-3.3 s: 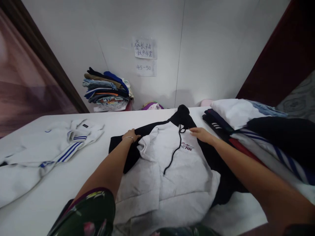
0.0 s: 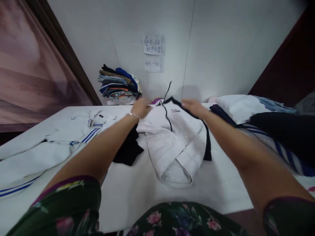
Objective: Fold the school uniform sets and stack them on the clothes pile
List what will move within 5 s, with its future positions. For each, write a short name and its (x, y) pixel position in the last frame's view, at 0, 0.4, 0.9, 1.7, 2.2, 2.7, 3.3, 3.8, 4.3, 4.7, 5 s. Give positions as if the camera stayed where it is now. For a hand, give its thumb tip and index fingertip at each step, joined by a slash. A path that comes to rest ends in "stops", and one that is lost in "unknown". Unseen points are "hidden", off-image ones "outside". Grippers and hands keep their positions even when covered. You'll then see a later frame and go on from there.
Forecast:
white school sweatshirt with black sleeves: (171, 136) (172, 141) (171, 147) (168, 148) (163, 144) (167, 145) (171, 150) (168, 149) stops
right hand: (184, 104)/(184, 101) (185, 153)/(183, 147) (196, 157)/(197, 162) (205, 158)/(203, 149) (202, 147)/(205, 139) (246, 98)/(240, 93) (205, 138)/(202, 136) (188, 152)/(185, 145) (189, 152)/(185, 146) (189, 152)/(186, 145) (203, 156)/(199, 150)

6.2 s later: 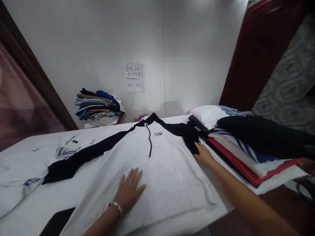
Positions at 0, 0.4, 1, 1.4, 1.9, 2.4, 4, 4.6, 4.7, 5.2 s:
white school sweatshirt with black sleeves: (150, 165) (149, 167) (150, 166) (153, 166) (148, 166) (139, 169) (144, 166) (146, 165) stops
left hand: (143, 185)/(143, 171) (146, 176)/(147, 167) (167, 139)/(166, 139) (166, 96)/(166, 97) (138, 87)/(139, 88) (117, 116)/(117, 115) unknown
right hand: (197, 154)/(197, 143) (205, 130)/(202, 129) (183, 153)/(180, 146) (201, 175)/(199, 167) (167, 186)/(164, 183) (156, 184)/(152, 184) (168, 159)/(168, 155) (160, 129)/(163, 129) (161, 128)/(163, 130) (164, 130)/(166, 129)

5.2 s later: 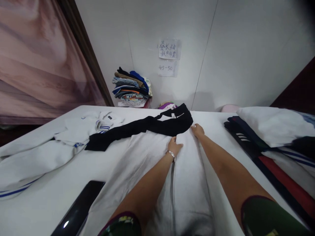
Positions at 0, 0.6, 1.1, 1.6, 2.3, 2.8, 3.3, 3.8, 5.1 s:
white school sweatshirt with black sleeves: (167, 161) (167, 162) (166, 163) (165, 163) (166, 161) (164, 168) (167, 178) (165, 172) (165, 163)
left hand: (183, 145)/(178, 138) (184, 155)/(176, 147) (183, 173)/(182, 167) (180, 176)/(180, 171) (139, 131)/(134, 129) (135, 96)/(134, 98) outside/(198, 233) (199, 202)/(198, 196) (193, 180)/(196, 178)
right hand: (192, 126)/(195, 125) (197, 161)/(201, 149) (199, 167)/(197, 161) (178, 153)/(179, 145) stops

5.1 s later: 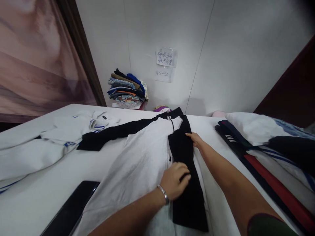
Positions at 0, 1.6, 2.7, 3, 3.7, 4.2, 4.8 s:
right hand: (185, 135)/(185, 134) (191, 154)/(188, 150) (182, 123)/(183, 123) (185, 121)/(183, 121) (184, 123)/(187, 121) (186, 137)/(189, 130) (171, 133)/(173, 129)

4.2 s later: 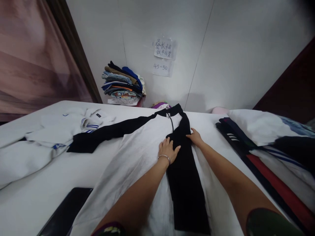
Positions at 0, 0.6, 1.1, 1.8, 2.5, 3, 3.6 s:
white school sweatshirt with black sleeves: (158, 159) (160, 160) (160, 160) (160, 159) (158, 161) (160, 166) (161, 170)
left hand: (180, 146)/(173, 141) (180, 150)/(173, 142) (179, 151)/(172, 142) (179, 150)/(172, 141) (183, 166)/(178, 153) (185, 169)/(184, 172) (194, 217)/(196, 209)
right hand: (186, 136)/(189, 128) (171, 132)/(172, 128) (174, 124)/(177, 120) (181, 160)/(180, 151) (189, 223)/(184, 194) outside/(195, 209) (208, 225)/(203, 222)

